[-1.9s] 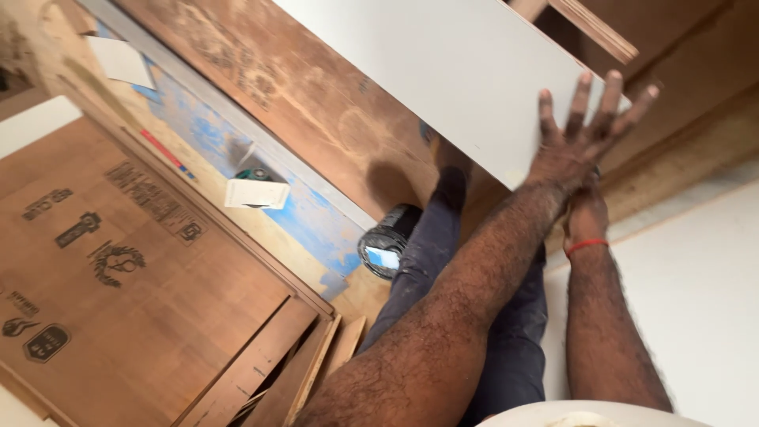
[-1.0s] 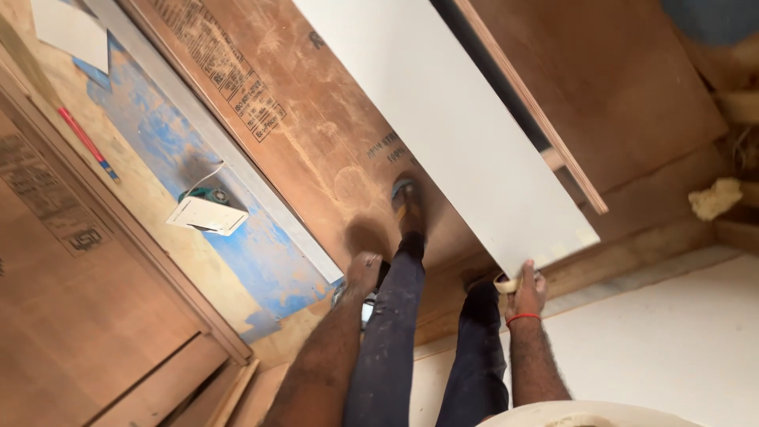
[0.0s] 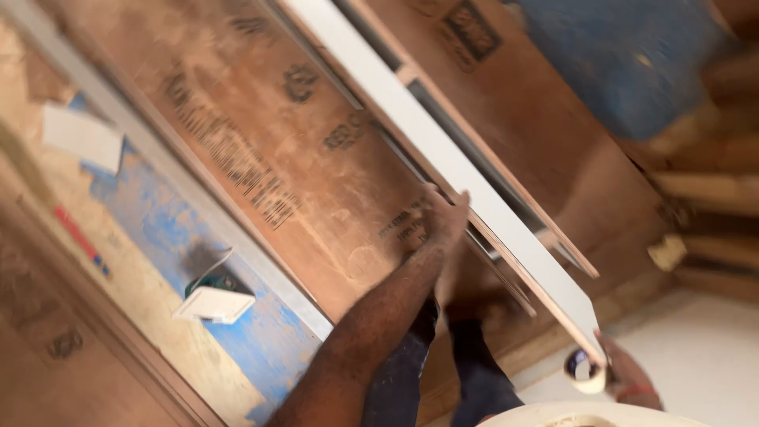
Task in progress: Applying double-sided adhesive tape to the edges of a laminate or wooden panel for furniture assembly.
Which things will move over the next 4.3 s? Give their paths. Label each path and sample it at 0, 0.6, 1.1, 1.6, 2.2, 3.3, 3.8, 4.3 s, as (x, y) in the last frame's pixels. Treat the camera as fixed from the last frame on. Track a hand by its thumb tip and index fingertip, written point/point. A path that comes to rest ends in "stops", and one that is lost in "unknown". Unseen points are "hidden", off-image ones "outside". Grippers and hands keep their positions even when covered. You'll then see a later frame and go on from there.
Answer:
white laminated plywood panel: (427, 142) (494, 180) (603, 225) (369, 121) stops
roll of masking tape: (584, 369) (600, 357) (610, 359) (618, 349) hidden (597, 326) (575, 322) (578, 308)
left hand: (469, 195)/(441, 189) (598, 321)/(617, 315) (638, 361)/(666, 335) (638, 355)/(635, 341) (613, 347)/(623, 326) (616, 314)/(608, 304) (592, 321)/(606, 302) (599, 314)/(598, 300)
right hand: (600, 333)/(591, 344) (638, 332)/(614, 331) (602, 370)/(636, 362) (622, 353)/(618, 343) (609, 343)/(608, 335) (609, 325)/(597, 321) (601, 322)/(598, 315) (588, 310)/(603, 305)

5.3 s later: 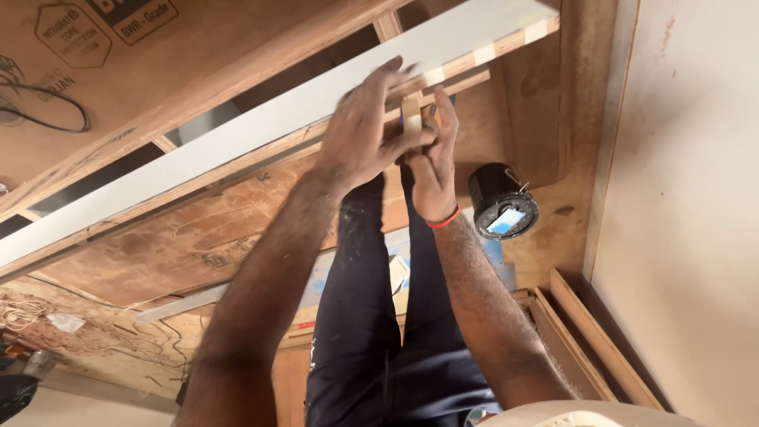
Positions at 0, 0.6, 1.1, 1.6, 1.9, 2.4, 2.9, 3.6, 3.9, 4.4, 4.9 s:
roll of masking tape: (410, 122) (400, 133) (383, 150) (357, 145) (360, 148) (340, 158) (325, 151) (303, 165) (287, 166) (291, 185) (260, 193)
left hand: (430, 125)/(404, 70) (406, 98)/(393, 73) (391, 95)/(387, 66) (350, 99)/(344, 95) (372, 117)/(359, 94) (352, 138)/(326, 88) (322, 111)/(303, 100) (313, 173)/(285, 138) (275, 125)/(266, 115) (308, 141)/(287, 118) (258, 170)/(248, 155)
right hand: (420, 145)/(434, 95) (403, 103)/(403, 99) (396, 141)/(395, 115) (357, 129)/(363, 138) (363, 121)/(357, 125) (352, 169)/(359, 129) (327, 137)/(331, 144) (313, 171)/(330, 141) (285, 151)/(289, 153) (299, 153)/(288, 157) (265, 183)/(266, 161)

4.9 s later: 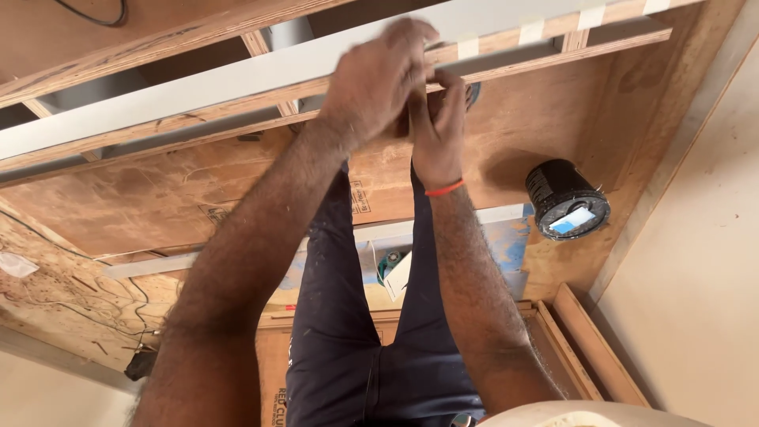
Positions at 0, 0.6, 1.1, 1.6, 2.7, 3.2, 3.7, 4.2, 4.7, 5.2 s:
roll of masking tape: (409, 109) (416, 106) (389, 109) (359, 102) (320, 111) (314, 134) (274, 136) (279, 133) (249, 145) (232, 132)
left hand: (428, 73)/(424, 49) (429, 83)/(413, 43) (392, 91)/(377, 40) (368, 44)/(350, 30) (319, 57)/(310, 53) (328, 90)/(320, 50) (269, 85)/(258, 83) (284, 102)/(273, 70) (254, 126)/(221, 62) (224, 81)/(220, 77)
right hand: (422, 95)/(432, 66) (426, 79)/(419, 81) (399, 124)/(424, 77) (369, 77)/(365, 87) (323, 90)/(326, 102) (324, 102)/(309, 101) (277, 115)/(284, 110) (284, 103)/(279, 109) (253, 148)/(265, 109) (237, 112)/(246, 124)

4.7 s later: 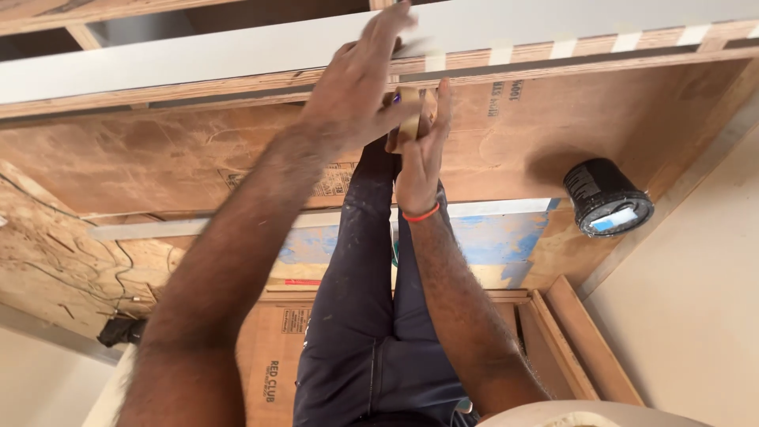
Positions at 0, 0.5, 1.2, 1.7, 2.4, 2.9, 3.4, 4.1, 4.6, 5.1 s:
roll of masking tape: (404, 116) (370, 98) (358, 123) (335, 98) (318, 118) (294, 104) (297, 123) (257, 110) (243, 133) (213, 116)
left hand: (419, 96)/(406, 15) (393, 39)/(382, 33) (372, 103)/(355, 31) (360, 44)/(350, 41) (327, 101)/(315, 59) (303, 50)/(292, 36) (302, 81)/(296, 46) (255, 58)/(234, 51) (256, 85)/(251, 46) (210, 68)/(205, 61)
right hand: (410, 121)/(434, 78) (385, 76)/(385, 92) (365, 129)/(383, 87) (348, 78)/(351, 69) (322, 130)/(346, 90) (300, 85)/(304, 88) (307, 101)/(294, 100) (259, 87)/(261, 98) (250, 118)/(253, 99) (213, 94)/(220, 101)

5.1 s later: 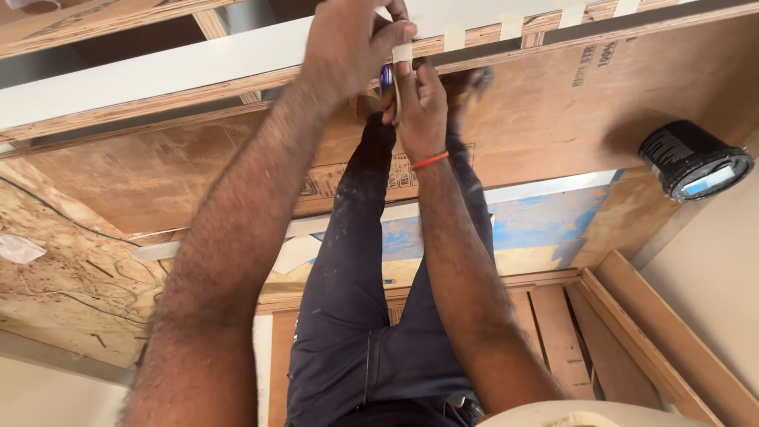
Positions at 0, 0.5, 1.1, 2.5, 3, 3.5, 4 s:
roll of masking tape: (391, 90) (389, 104) (350, 107) (314, 101) (328, 111) (298, 128) (278, 110)
left hand: (412, 31)/(400, 26) (418, 59)/(412, 17) (361, 43)/(345, 42) (333, 64)/(311, 54) (340, 70)/(321, 57) (322, 92)/(299, 55) (274, 46)/(268, 50)
right hand: (403, 63)/(396, 73) (411, 65)/(394, 70) (359, 78)/(354, 86) (323, 76)/(322, 76) (334, 81)/(331, 80) (304, 116)/(304, 90) (284, 87)/(287, 97)

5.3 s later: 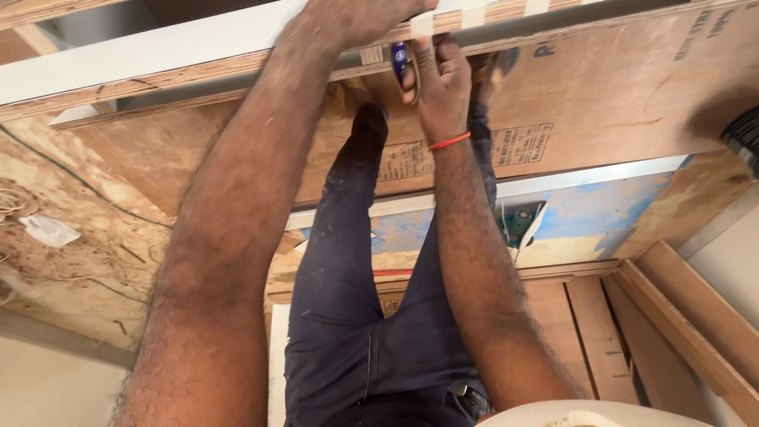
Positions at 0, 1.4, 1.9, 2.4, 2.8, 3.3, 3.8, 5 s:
roll of masking tape: (404, 69) (359, 75) (338, 114) (308, 93) (321, 108) (305, 133) (264, 99) (222, 114)
left hand: (425, 3)/(411, 17) (365, 26)/(358, 19) (373, 64)/(358, 20) (325, 24)/(322, 30) (334, 73)/(310, 24) (314, 94)/(290, 39) (286, 41)/(288, 52) (244, 46)/(243, 39)
right hand: (422, 44)/(412, 60) (371, 50)/(367, 54) (361, 86)/(357, 62) (318, 63)/(316, 72) (339, 74)/(325, 80) (313, 109)/(304, 92) (273, 71)/(274, 78) (229, 88)/(236, 95)

